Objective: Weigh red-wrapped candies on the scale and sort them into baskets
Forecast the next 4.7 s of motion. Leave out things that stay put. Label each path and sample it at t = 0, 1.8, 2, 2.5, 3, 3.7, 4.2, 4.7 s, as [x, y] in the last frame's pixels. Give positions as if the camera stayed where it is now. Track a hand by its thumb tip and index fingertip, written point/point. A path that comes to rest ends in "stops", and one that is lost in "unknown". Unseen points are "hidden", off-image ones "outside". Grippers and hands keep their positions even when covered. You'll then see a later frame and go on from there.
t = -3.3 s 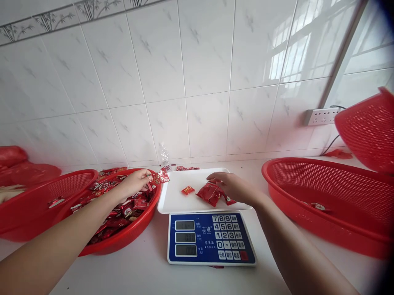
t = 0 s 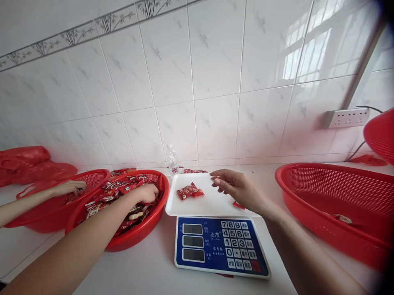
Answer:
red packet with white pattern: [187, 192] [187, 192] [187, 192] [200, 192] [211, 192] [205, 193] [200, 195] [200, 195]
small red candy with white label: hidden hidden [140, 179] [208, 202] [199, 205] stops
left hand: [153, 205]/[156, 204] [136, 204]/[142, 199] [137, 186]/[142, 181] [209, 196]/[202, 183] [182, 202]/[184, 193] [176, 219]/[182, 226] [166, 222]/[175, 220] [170, 219]/[179, 218]
right hand: [215, 181]/[209, 178] [213, 184]/[209, 181] [215, 182]/[211, 180] [224, 198]/[221, 184] [205, 186]/[206, 178] [165, 196]/[163, 193] unknown

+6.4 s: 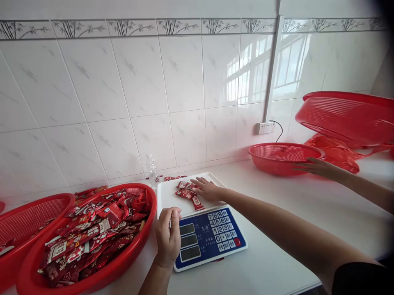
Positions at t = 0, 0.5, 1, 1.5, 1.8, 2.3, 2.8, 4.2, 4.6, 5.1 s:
red packet with white pattern: [184, 193] [183, 192] [190, 177] hidden hidden hidden hidden hidden hidden hidden
small dark red candy: [183, 185] [180, 184] [192, 183] hidden hidden hidden hidden hidden hidden hidden
large pink and red packet: hidden hidden hidden hidden hidden hidden hidden hidden [136, 204] [194, 193]
left hand: [174, 212]/[181, 213] [176, 212]/[183, 214] [174, 212]/[181, 213] [176, 211]/[181, 212] [183, 208]/[181, 202] [182, 209]/[183, 203] [185, 211]/[186, 207] [140, 231]/[148, 219] [136, 199]/[145, 192] [176, 186]/[177, 179]
right hand: [190, 189]/[188, 180] [180, 198]/[178, 192] [189, 175]/[191, 172] [240, 175]/[241, 173] [200, 193]/[199, 185] [192, 192]/[197, 194] [235, 176]/[237, 179] [216, 204]/[213, 203] [216, 202]/[214, 202] [215, 201]/[211, 198]

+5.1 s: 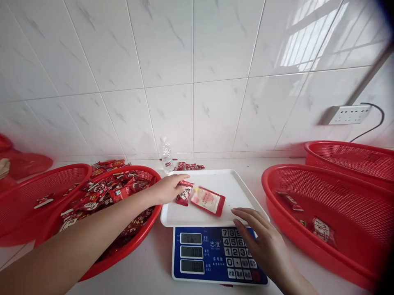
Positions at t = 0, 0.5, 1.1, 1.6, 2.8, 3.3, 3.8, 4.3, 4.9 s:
large pink and red packet: [207, 200] [217, 203] [224, 203] [228, 202] stops
dark red packet with white label: [183, 193] [190, 202] [214, 214] stops
small orange-red candy with gold print: hidden hidden [143, 187] [182, 199] hidden [189, 204] [189, 204] [199, 195] [207, 192]
left hand: [186, 187]/[190, 175] [190, 202]/[194, 188] [143, 193]/[151, 180] [182, 196]/[185, 191] [209, 186]/[207, 188] [144, 217]/[148, 207] [136, 205]/[142, 206] [199, 195]/[200, 190] [180, 183]/[184, 184]
right hand: [236, 221]/[230, 212] [217, 225]/[211, 206] [228, 216]/[222, 206] [230, 214]/[226, 207] [224, 223]/[216, 209] stops

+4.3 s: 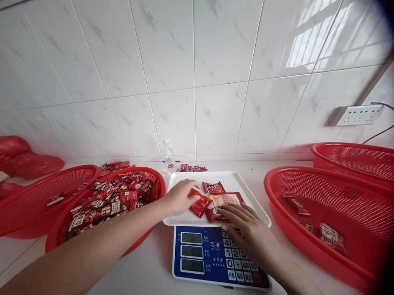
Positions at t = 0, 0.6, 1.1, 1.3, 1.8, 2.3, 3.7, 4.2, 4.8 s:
small orange-red candy with gold print: [200, 196] [208, 190] stops
maroon packet with white lettering: hidden hidden hidden hidden hidden hidden [163, 194] [237, 206] [215, 192]
left hand: [199, 195]/[200, 191] [182, 183]/[185, 184] [148, 215]/[154, 213] [146, 218]/[154, 216] [156, 188]/[151, 186] [158, 196]/[158, 192] [156, 188]/[158, 191] [224, 199]/[222, 197] [204, 181]/[203, 202]
right hand: [224, 223]/[217, 209] [225, 224]/[217, 210] [224, 224]/[219, 210] [224, 224]/[218, 210] [224, 224]/[218, 209] [225, 224]/[218, 210] [225, 225]/[218, 210] [232, 210]/[222, 216] [210, 195]/[209, 212]

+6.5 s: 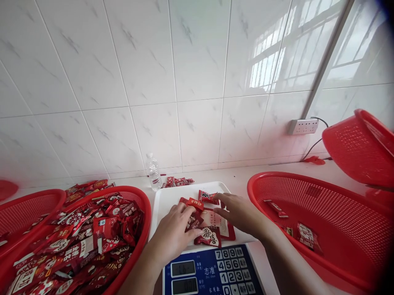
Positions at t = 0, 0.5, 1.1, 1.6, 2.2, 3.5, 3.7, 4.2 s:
red packet with black label: [209, 197] [211, 195] [211, 199] [212, 215] hidden hidden hidden [207, 208]
small orange-red candy with gold print: [195, 203] [195, 203] [195, 203] [198, 206] [200, 209] [202, 213] [202, 221] [199, 233]
left hand: [202, 232]/[201, 215] [209, 238]/[201, 211] [207, 237]/[200, 211] [206, 235]/[198, 209] [209, 240]/[205, 214] [202, 212]/[204, 228] [210, 221]/[205, 236] [212, 226]/[199, 249]
right hand: [216, 207]/[209, 201] [216, 206]/[212, 202] [220, 202]/[207, 195] [218, 214]/[211, 210] [201, 213]/[196, 204] [202, 217]/[207, 234] [207, 217]/[216, 242] [208, 229]/[218, 254]

